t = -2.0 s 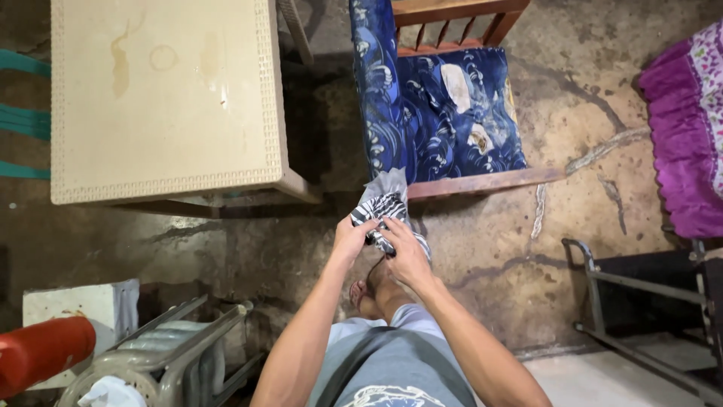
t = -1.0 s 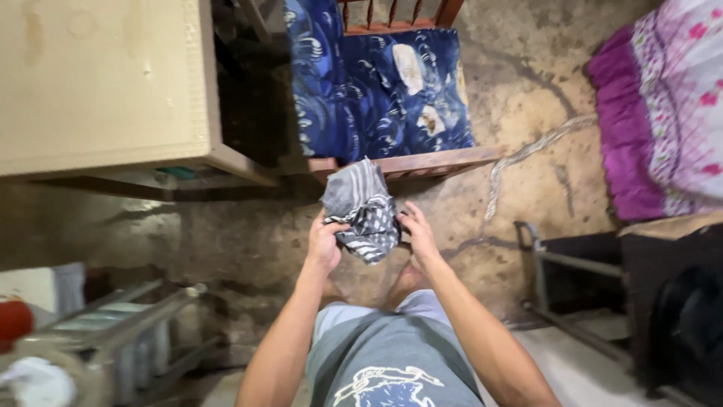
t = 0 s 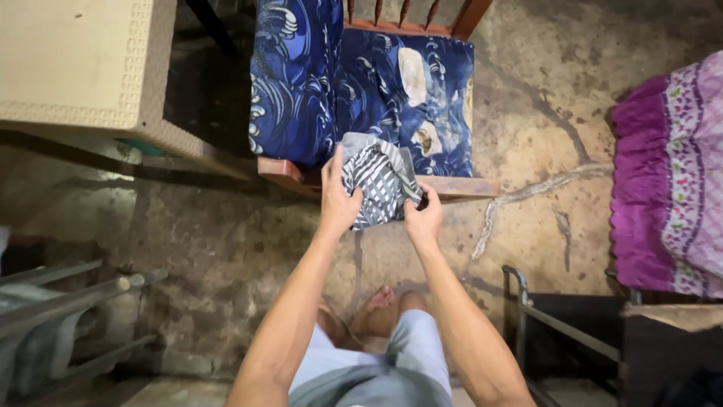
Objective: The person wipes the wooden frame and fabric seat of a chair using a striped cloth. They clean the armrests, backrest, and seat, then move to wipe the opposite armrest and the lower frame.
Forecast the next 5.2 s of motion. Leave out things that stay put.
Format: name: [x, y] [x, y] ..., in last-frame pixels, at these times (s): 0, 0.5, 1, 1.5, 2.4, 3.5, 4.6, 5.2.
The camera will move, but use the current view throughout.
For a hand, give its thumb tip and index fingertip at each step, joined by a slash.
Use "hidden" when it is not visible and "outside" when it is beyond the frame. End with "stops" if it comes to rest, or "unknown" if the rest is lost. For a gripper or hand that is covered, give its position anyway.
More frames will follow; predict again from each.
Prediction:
grey, black and white striped cloth: [376, 181] [370, 170] [370, 186] [367, 187] [401, 193] [477, 196] [357, 186] [344, 175]
left hand: [357, 185]/[334, 144] [355, 178]/[351, 147] [366, 173]/[361, 174] [364, 176]/[361, 174] [398, 179]/[392, 178] [463, 208]/[468, 182] [348, 196]/[352, 176] [327, 195]/[331, 180]
right hand: [409, 200]/[416, 184] [389, 176]/[393, 159] [380, 169]/[376, 163] [376, 177]/[368, 170] [400, 183]/[400, 183] [472, 211]/[476, 181] [360, 196]/[359, 175] [344, 196]/[336, 178]

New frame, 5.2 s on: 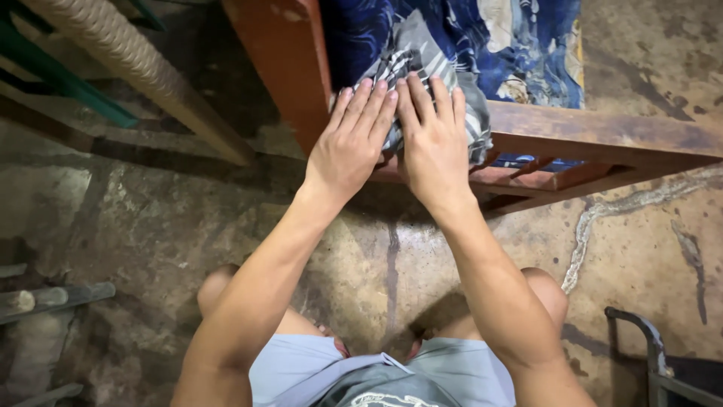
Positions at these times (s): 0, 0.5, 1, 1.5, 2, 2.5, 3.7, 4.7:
grey, black and white striped cloth: [418, 79] [393, 106] [386, 115] [383, 117] [384, 121] [383, 120] [476, 124] [650, 143]
left hand: [377, 129]/[389, 92] [370, 146]/[371, 109] [356, 148]/[344, 103] [347, 167]/[336, 101] [347, 151]/[339, 110] [342, 150]/[338, 130] [453, 135]/[465, 97] [613, 141]/[633, 118]
right hand: [411, 131]/[403, 81] [385, 162]/[375, 102] [363, 108]/[351, 82] [354, 100]/[343, 83] [360, 107]/[341, 94] [355, 106]/[339, 89] [483, 112]/[480, 100] [675, 136]/[672, 121]

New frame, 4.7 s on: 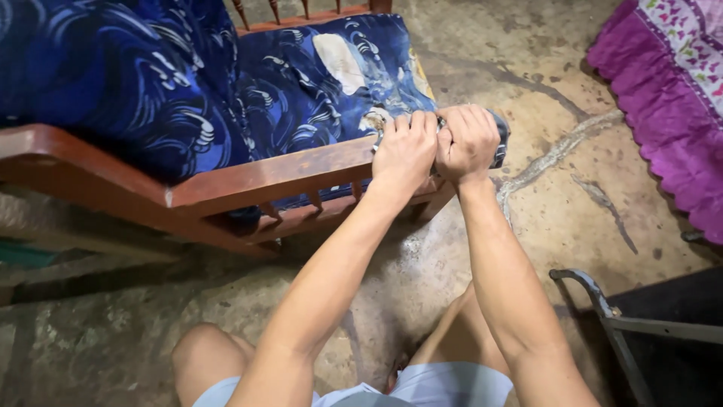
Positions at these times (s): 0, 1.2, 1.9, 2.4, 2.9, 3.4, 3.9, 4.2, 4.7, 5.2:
grey, black and white striped cloth: [441, 133] [361, 154] [233, 186] [254, 179] [335, 161] [417, 145] [473, 132] [482, 130] [458, 135] [373, 151]
left hand: [423, 140]/[425, 118] [347, 154]/[344, 138] [217, 190]/[212, 156] [233, 186]/[234, 154] [316, 167]/[318, 138] [394, 148]/[399, 122] [447, 137]/[455, 111] [454, 137]/[461, 109] [442, 136]/[445, 107] [356, 149]/[356, 131]
right hand: [445, 125]/[438, 114] [357, 142]/[356, 135] [238, 213]/[220, 152] [270, 185]/[240, 151] [353, 158]/[326, 131] [420, 155]/[410, 119] [464, 155]/[468, 106] [470, 157]/[477, 106] [455, 149]/[457, 105] [387, 154]/[376, 129]

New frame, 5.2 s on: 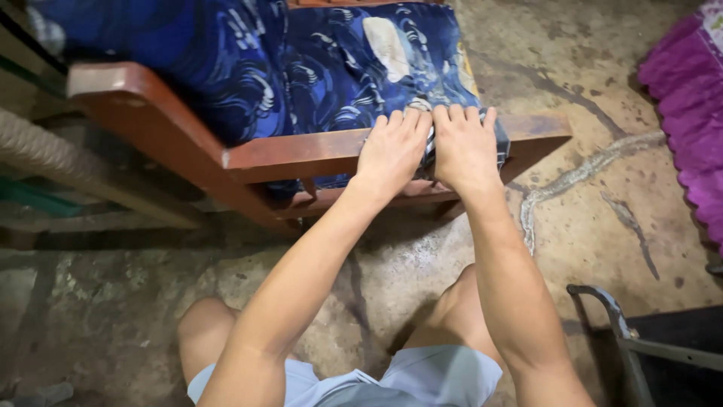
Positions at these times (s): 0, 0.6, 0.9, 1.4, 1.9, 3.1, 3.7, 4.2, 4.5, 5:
grey, black and white striped cloth: [433, 142] [325, 161] [303, 163] [311, 156] [381, 144] [523, 137] [517, 134] [446, 142] [442, 138] [454, 137]
left hand: [416, 139]/[420, 120] [298, 154]/[307, 130] [279, 155]/[283, 128] [303, 150]/[297, 132] [370, 162]/[368, 125] [495, 141]/[508, 115] [514, 164]/[529, 127] [424, 159]/[443, 112] [416, 143]/[430, 108] [417, 144]/[431, 104]
right hand: [445, 147]/[439, 120] [343, 155]/[328, 129] [320, 164]/[308, 131] [327, 163]/[308, 132] [390, 151]/[378, 121] [524, 149]/[526, 111] [531, 163]/[539, 122] [455, 156]/[448, 111] [446, 148]/[444, 114] [450, 150]/[447, 113]

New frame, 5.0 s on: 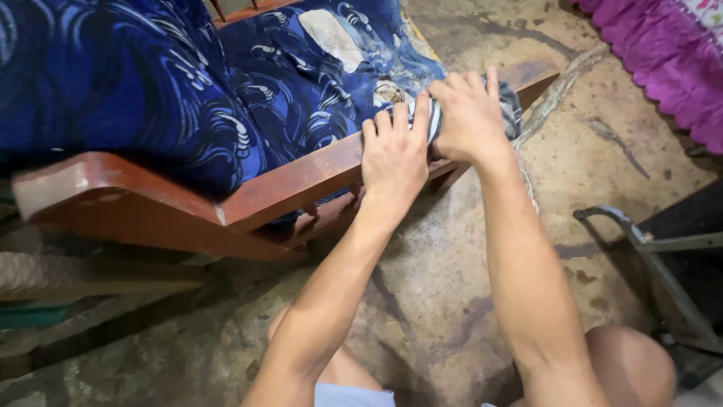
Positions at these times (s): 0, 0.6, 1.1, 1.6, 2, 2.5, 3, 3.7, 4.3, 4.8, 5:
grey, black and white striped cloth: [450, 115] [445, 118] [447, 131] [450, 131] [451, 131] [453, 152] [440, 170] [448, 171] [459, 168] [444, 147] [450, 157]
left hand: [415, 136]/[420, 89] [418, 150]/[421, 96] [424, 156]/[429, 114] [432, 155]/[430, 119] [428, 157]/[431, 120] [431, 178]/[436, 158] [439, 185]/[428, 157] [468, 184]/[439, 170] [467, 172]/[444, 152] [434, 159]/[429, 152] [451, 169]/[424, 144]
right hand: [447, 129]/[432, 93] [441, 134]/[430, 99] [439, 140]/[429, 110] [451, 136]/[434, 111] [451, 138]/[435, 109] [440, 168]/[460, 145] [432, 174]/[448, 146] [454, 173]/[453, 146] [455, 178]/[456, 154] [442, 154]/[451, 128] [441, 136]/[438, 125]

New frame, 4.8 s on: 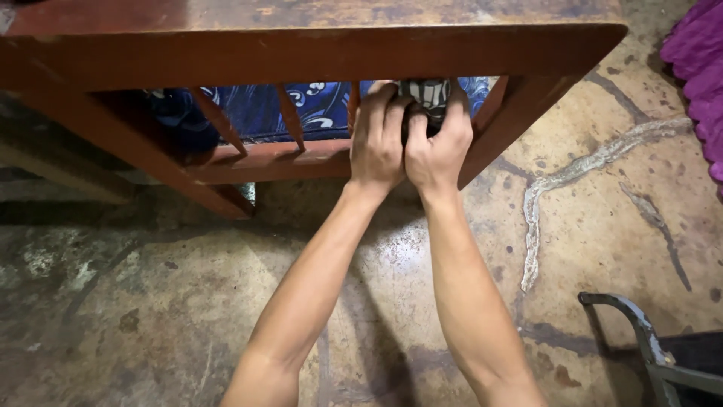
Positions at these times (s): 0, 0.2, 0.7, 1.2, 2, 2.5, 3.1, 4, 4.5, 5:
grey, black and white striped cloth: [427, 102] [432, 121] [438, 128] [437, 127] [430, 126] [429, 136] [432, 129] [418, 119] [426, 128] [426, 124]
left hand: [410, 118]/[404, 100] [433, 146]/[404, 91] [424, 141]/[405, 112] [431, 149]/[409, 121] [423, 145]/[414, 118] [404, 142]/[402, 118] [404, 165]/[402, 113] [410, 151]/[398, 113] [405, 161]/[394, 121] [403, 154]/[399, 122]
right hand: [421, 109]/[445, 75] [426, 78]/[428, 64] [422, 82]/[420, 69] [421, 85]/[419, 71] [414, 101]/[417, 97] [416, 118]/[411, 112] [449, 117]/[441, 114] [443, 103]/[420, 109] [427, 131]/[432, 113] [443, 114]/[433, 112]

